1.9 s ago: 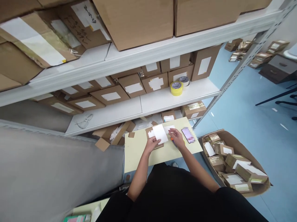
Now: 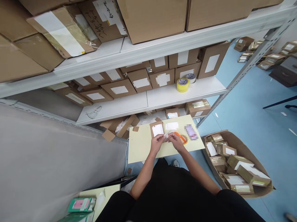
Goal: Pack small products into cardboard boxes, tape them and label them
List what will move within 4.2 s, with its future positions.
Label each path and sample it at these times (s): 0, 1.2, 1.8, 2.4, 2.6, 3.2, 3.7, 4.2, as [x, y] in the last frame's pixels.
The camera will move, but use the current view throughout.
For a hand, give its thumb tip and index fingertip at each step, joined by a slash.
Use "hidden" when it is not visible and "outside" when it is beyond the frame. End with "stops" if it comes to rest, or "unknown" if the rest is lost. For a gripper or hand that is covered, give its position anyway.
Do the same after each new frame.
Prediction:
white shipping label: [166, 137] [112, 150] [98, 152] [141, 140] [145, 139] [156, 133] stops
left hand: [167, 137]/[166, 136] [109, 151]/[114, 150] [98, 156]/[102, 156] [139, 148]/[138, 143] [140, 142]/[140, 144] [152, 139]/[151, 139] [150, 139]/[151, 139] [153, 138]/[151, 138]
right hand: [167, 137]/[169, 138] [133, 136]/[137, 135] [113, 143]/[115, 145] [141, 143]/[144, 145] [145, 142]/[148, 143] [157, 138]/[160, 135] [158, 138]/[159, 138] [156, 135]/[159, 139]

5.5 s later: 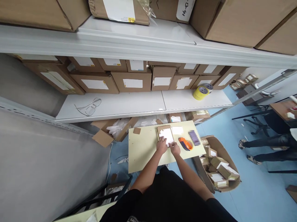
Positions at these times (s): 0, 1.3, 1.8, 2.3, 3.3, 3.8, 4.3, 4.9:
small taped cardboard parcel: [166, 136] [168, 135] [197, 154] [219, 145] [215, 145] stops
left hand: [166, 145]/[167, 140] [170, 146]/[167, 135] [217, 150]/[212, 153] [241, 150]/[235, 143] [196, 134]/[193, 128] [174, 139]/[170, 133] [176, 153]/[172, 148] [179, 154]/[176, 152]
right hand: [170, 143]/[172, 146] [178, 148]/[178, 146] [225, 162]/[220, 164] [252, 165]/[249, 163] [208, 135]/[205, 129] [187, 140]/[187, 133] [187, 147]/[186, 143] [185, 148]/[186, 146]

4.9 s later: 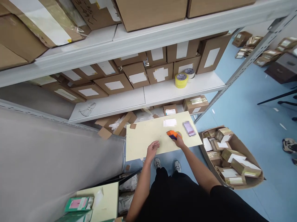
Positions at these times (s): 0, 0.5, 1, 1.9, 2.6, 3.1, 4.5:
orange and blue tape dispenser: [172, 135] [158, 130] [147, 132] [153, 117] [160, 103] [164, 92] hidden
left hand: [158, 144]/[158, 142] [148, 130]/[150, 125] [139, 130]/[141, 126] [140, 111]/[145, 112] [148, 109]/[140, 102] [145, 123]/[140, 115] outside
right hand: [172, 139]/[174, 137] [157, 138]/[158, 134] [147, 140]/[149, 133] [155, 124]/[155, 119] [163, 108]/[163, 102] [165, 95]/[165, 90] outside

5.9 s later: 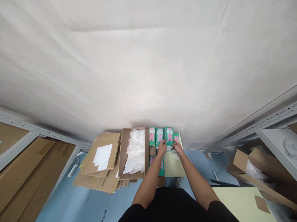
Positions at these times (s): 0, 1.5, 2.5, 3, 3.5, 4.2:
green and pink product box: [169, 137] outside outside outside outside outside
left hand: [167, 144]/[167, 139] outside outside outside outside outside
right hand: [171, 143]/[171, 139] outside outside outside outside outside

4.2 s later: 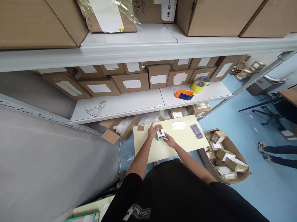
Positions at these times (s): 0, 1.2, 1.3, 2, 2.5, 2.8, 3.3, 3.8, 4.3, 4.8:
pale blue bottle: hidden [161, 133] [161, 134] [162, 130] [165, 124] [169, 123] [183, 118] [197, 115] [201, 113] [197, 114]
left hand: [158, 128]/[154, 123] [160, 139]/[160, 130] unknown
right hand: [164, 139]/[162, 133] [166, 133]/[165, 129] [164, 135]/[163, 131] [163, 128]/[166, 123] [165, 121]/[170, 116] [166, 119]/[172, 115] [189, 122]/[185, 109] [202, 124]/[199, 108] [206, 124]/[206, 106] [202, 123]/[203, 107]

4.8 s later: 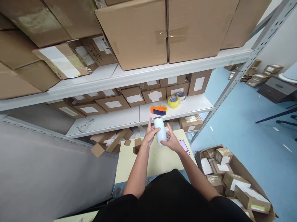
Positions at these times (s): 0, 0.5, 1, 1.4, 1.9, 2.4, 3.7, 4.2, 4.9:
green and pink product box: [137, 146] [137, 146] [137, 146] [138, 151] [138, 150] [138, 149] [134, 150] [119, 143] [118, 144]
pale blue bottle: [161, 131] [155, 133] [143, 142] [132, 146] [140, 148] [140, 149] hidden hidden hidden
left hand: [161, 127]/[150, 117] [155, 129]/[145, 117] [139, 139]/[139, 129] [130, 147]/[130, 139] [139, 153]/[140, 146] [132, 148]/[134, 145] [135, 150]/[135, 145] [119, 142]/[120, 138] [119, 142]/[116, 138]
right hand: [160, 142]/[168, 123] [155, 144]/[162, 125] [148, 152]/[149, 135] [142, 149]/[143, 147] [144, 149]/[145, 152] [144, 148]/[145, 151] [137, 150]/[140, 149] [121, 142]/[123, 143] [128, 141]/[131, 139]

